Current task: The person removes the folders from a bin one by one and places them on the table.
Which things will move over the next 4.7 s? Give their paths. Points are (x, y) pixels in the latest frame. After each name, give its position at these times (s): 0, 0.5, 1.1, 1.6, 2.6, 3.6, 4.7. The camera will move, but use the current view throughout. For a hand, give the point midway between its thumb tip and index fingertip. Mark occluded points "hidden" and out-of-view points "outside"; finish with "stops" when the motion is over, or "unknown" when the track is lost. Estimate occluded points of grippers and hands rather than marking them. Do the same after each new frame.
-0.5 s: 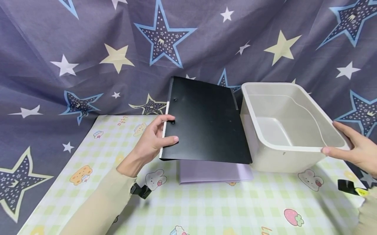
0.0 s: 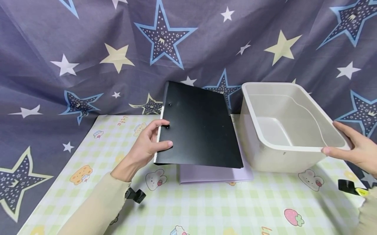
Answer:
black folder: (197, 126) (188, 128) (175, 130) (165, 134) (147, 138) (139, 141) (138, 144)
left hand: (167, 135) (158, 137) (145, 140) (136, 143) (117, 145) (108, 145) (110, 146)

